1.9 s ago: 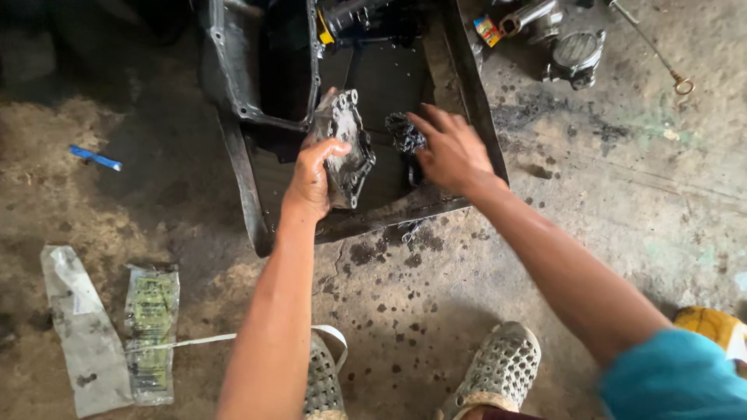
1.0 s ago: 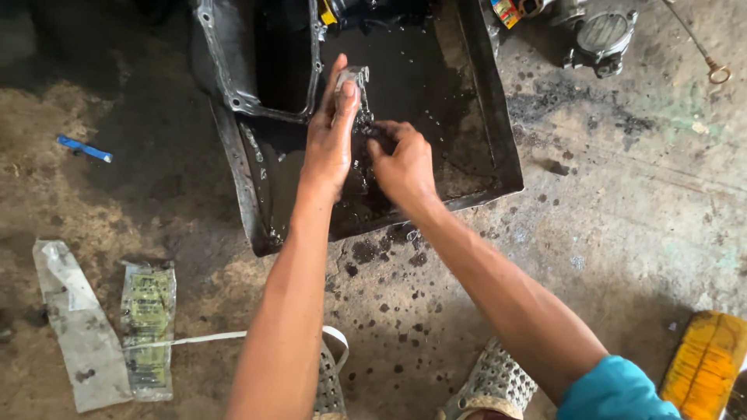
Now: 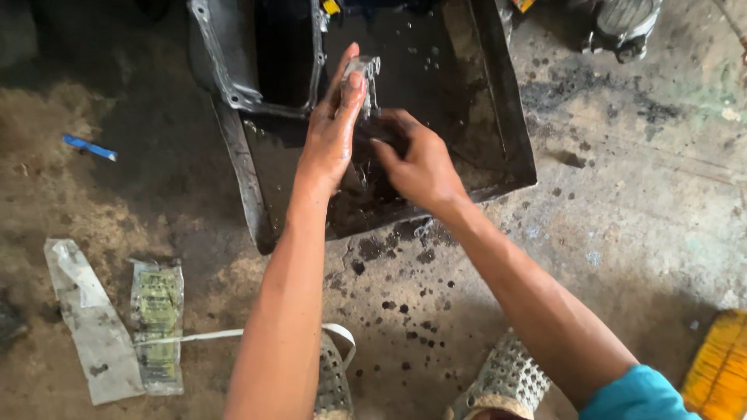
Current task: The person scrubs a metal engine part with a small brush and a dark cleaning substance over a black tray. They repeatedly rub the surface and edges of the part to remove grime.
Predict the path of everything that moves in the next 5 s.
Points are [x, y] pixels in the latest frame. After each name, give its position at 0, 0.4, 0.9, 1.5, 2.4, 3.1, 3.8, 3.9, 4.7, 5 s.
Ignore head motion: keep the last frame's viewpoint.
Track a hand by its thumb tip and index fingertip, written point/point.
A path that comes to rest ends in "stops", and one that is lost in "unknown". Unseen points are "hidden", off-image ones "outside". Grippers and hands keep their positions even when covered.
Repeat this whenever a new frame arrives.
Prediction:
grey metal engine part: [366, 103] [364, 104] [373, 107] [379, 112] [376, 119] [370, 99] [385, 90] [386, 83] [381, 110] [384, 116]
dark steel wool scourer: [381, 131] [375, 140] [378, 164] [384, 165] [385, 164] [388, 121] [404, 93] [403, 88] [395, 119] [396, 107]
left hand: [360, 85]/[356, 48] [352, 73]/[346, 43] [360, 80]/[355, 48] [377, 84]/[365, 53] [366, 83]/[359, 54] [354, 75]/[349, 48] [382, 68]/[368, 46] [378, 64]/[368, 44] [383, 44]/[372, 30] [383, 51]/[372, 36]
right hand: [381, 146]/[380, 124] [383, 153]/[370, 126] [375, 165]/[369, 145] [392, 179]/[377, 151] [387, 170]/[384, 145] [380, 124]/[379, 103] [390, 98]/[398, 82] [387, 91]/[397, 79] [392, 124]/[389, 100] [397, 119]/[393, 93]

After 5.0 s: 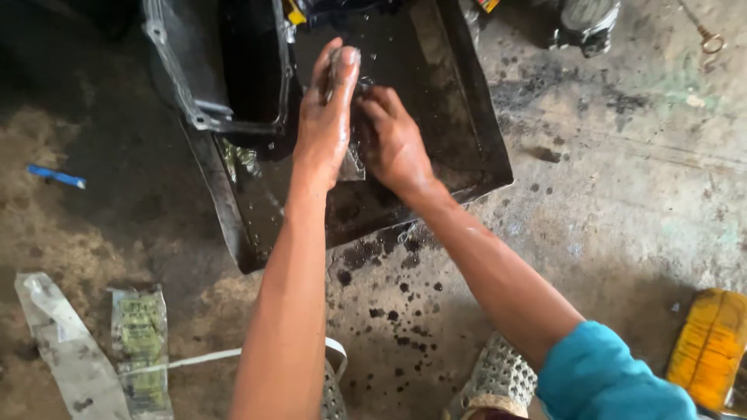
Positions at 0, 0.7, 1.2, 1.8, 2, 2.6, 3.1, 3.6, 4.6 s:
grey metal engine part: [355, 126] [354, 116] [349, 113] [347, 117] [349, 115] [350, 111] [345, 117] [357, 132] [357, 144]
dark steel wool scourer: [365, 117] [371, 105] [361, 134] [368, 127] [362, 153] [365, 140] [366, 138] [407, 123] [407, 123]
small dark brush: hidden hidden hidden hidden hidden hidden hidden [437, 160] [368, 199]
left hand: [347, 62]/[337, 46] [351, 68]/[343, 48] [331, 55]/[331, 40] [339, 67]/[341, 45] [338, 68]/[341, 49] [348, 73]/[345, 49] [337, 64]/[334, 46] [379, 125]/[365, 74] [376, 132]/[365, 85]
right hand: [369, 127]/[362, 102] [369, 120]/[372, 94] [370, 150]/[361, 120] [364, 149]/[359, 127] [368, 159]/[352, 142] [361, 153]/[356, 127] [381, 143]/[371, 121] [444, 177]/[445, 143] [377, 195]/[360, 183]

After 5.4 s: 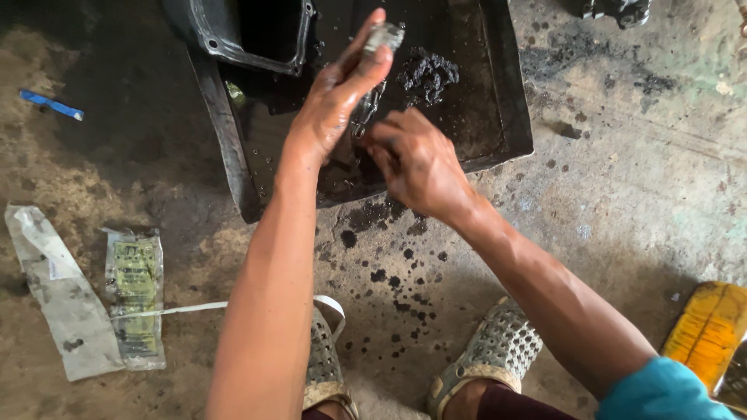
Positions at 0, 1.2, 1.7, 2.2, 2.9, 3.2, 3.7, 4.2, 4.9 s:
grey metal engine part: [372, 91] [371, 87] [366, 93] [365, 96] [365, 90] [365, 87] [374, 88] [366, 89] [357, 87]
small dark brush: [371, 152] [378, 132] [378, 150] [377, 156] [372, 153] [370, 144] [371, 131] [378, 140] [397, 146]
left hand: [386, 65]/[377, 14] [378, 56]/[378, 16] [378, 63]/[373, 13] [373, 67]/[371, 19] [366, 54]/[370, 16] [377, 54]/[376, 7] [386, 63]/[379, 13] [371, 54]/[365, 10] [350, 47]/[349, 3]
right hand: [376, 147]/[369, 138] [379, 140]/[376, 113] [369, 143]/[362, 139] [367, 148]/[363, 140] [369, 157]/[366, 149] [369, 142]/[361, 137] [374, 139]/[364, 110] [376, 135]/[371, 124] [376, 134]/[375, 126]

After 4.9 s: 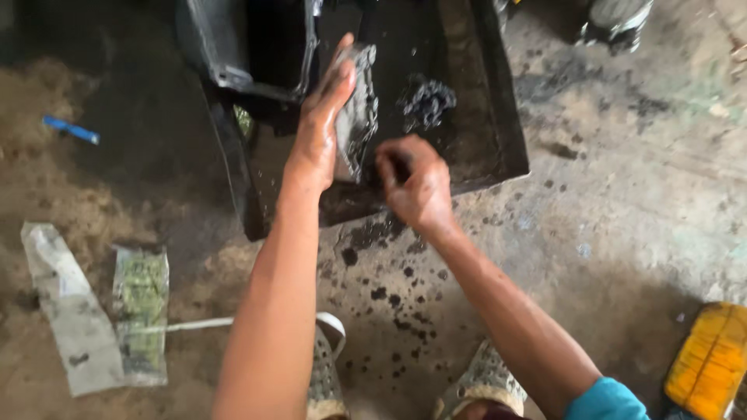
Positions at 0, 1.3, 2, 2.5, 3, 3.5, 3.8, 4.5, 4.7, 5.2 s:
grey metal engine part: [356, 113] [364, 123] [353, 158] [365, 144] [362, 139] [360, 138] [364, 138] [363, 142] [366, 142] [358, 145]
small dark brush: [394, 168] [395, 160] [383, 178] [396, 152] [386, 141] [384, 147] [388, 143] [379, 161] [385, 157] [392, 150]
left hand: [349, 78]/[349, 36] [363, 99]/[350, 51] [330, 147]/[338, 140] [351, 138]/[357, 132] [349, 139]/[356, 134] [346, 143]/[354, 131] [350, 141]/[357, 138] [348, 151]/[358, 138] [347, 153]/[360, 140] [343, 149]/[355, 142]
right hand: [375, 157]/[374, 149] [387, 154]/[383, 144] [381, 178]/[375, 165] [390, 150]/[383, 136] [383, 149]/[382, 136] [377, 148]/[378, 139] [383, 143]/[388, 132] [377, 153]/[381, 141] stops

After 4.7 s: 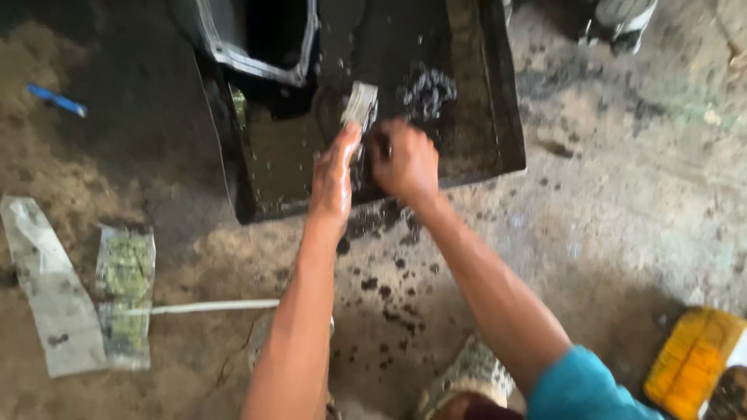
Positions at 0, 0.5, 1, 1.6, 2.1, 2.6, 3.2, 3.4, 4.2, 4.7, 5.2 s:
grey metal engine part: [362, 128] [353, 131] [354, 130] [351, 134] [356, 128] [356, 131] [350, 130] [350, 130] [330, 135] [335, 128] [350, 124]
small dark brush: [381, 145] [388, 138] [378, 150] [376, 155] [380, 155] [378, 168] [370, 181] [377, 172] [383, 149] [381, 154] [380, 155]
left hand: [342, 139]/[355, 126] [338, 134]/[351, 128] [333, 134]/[347, 127] [332, 139]/[347, 133] [339, 138]/[348, 127] [337, 135]/[355, 127] [330, 129]/[350, 132] [327, 131]/[345, 128] [307, 140]/[333, 126] [309, 80]/[316, 85] [337, 80]/[346, 80]
right hand: [374, 138]/[376, 132] [377, 139]/[377, 131] [371, 148]/[368, 141] [369, 154]/[368, 148] [368, 149]/[370, 143] [365, 159]/[365, 155] [366, 168]/[360, 170] [364, 165]/[361, 159] [371, 153]/[383, 124] [370, 150]/[374, 150] [368, 148]/[372, 160]

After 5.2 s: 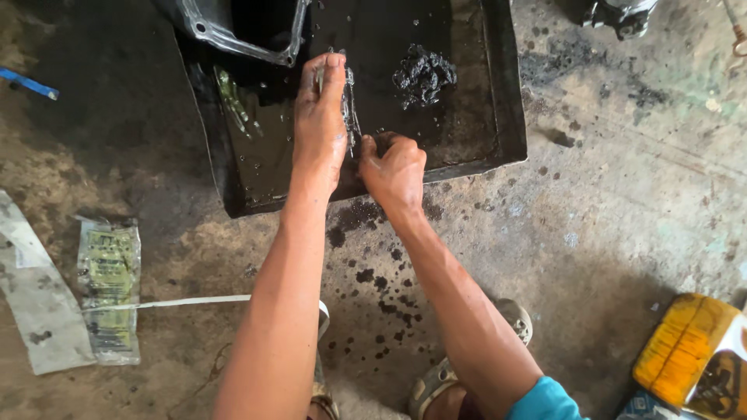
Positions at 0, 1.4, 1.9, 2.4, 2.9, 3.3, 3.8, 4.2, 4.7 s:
grey metal engine part: [348, 110] [351, 107] [351, 103] [347, 119] [342, 120] [345, 117] [342, 118] [338, 115] [341, 124]
small dark brush: [379, 144] [372, 140] [374, 138] [372, 126] [363, 123] stops
left hand: [335, 62]/[344, 62] [337, 58]/[347, 62] [335, 59]/[345, 63] [331, 62]/[341, 70] [324, 61]/[339, 73] [329, 59]/[342, 70] [324, 59]/[337, 67] [316, 67]/[331, 66] [325, 63]/[333, 66]
right hand: [367, 136]/[371, 149] [363, 132]/[368, 145] [364, 133]/[371, 137] [369, 126]/[366, 111] [360, 126]/[365, 120] [357, 123]/[363, 113] [360, 126]/[359, 111] [360, 128]/[364, 118] [363, 127]/[369, 117]

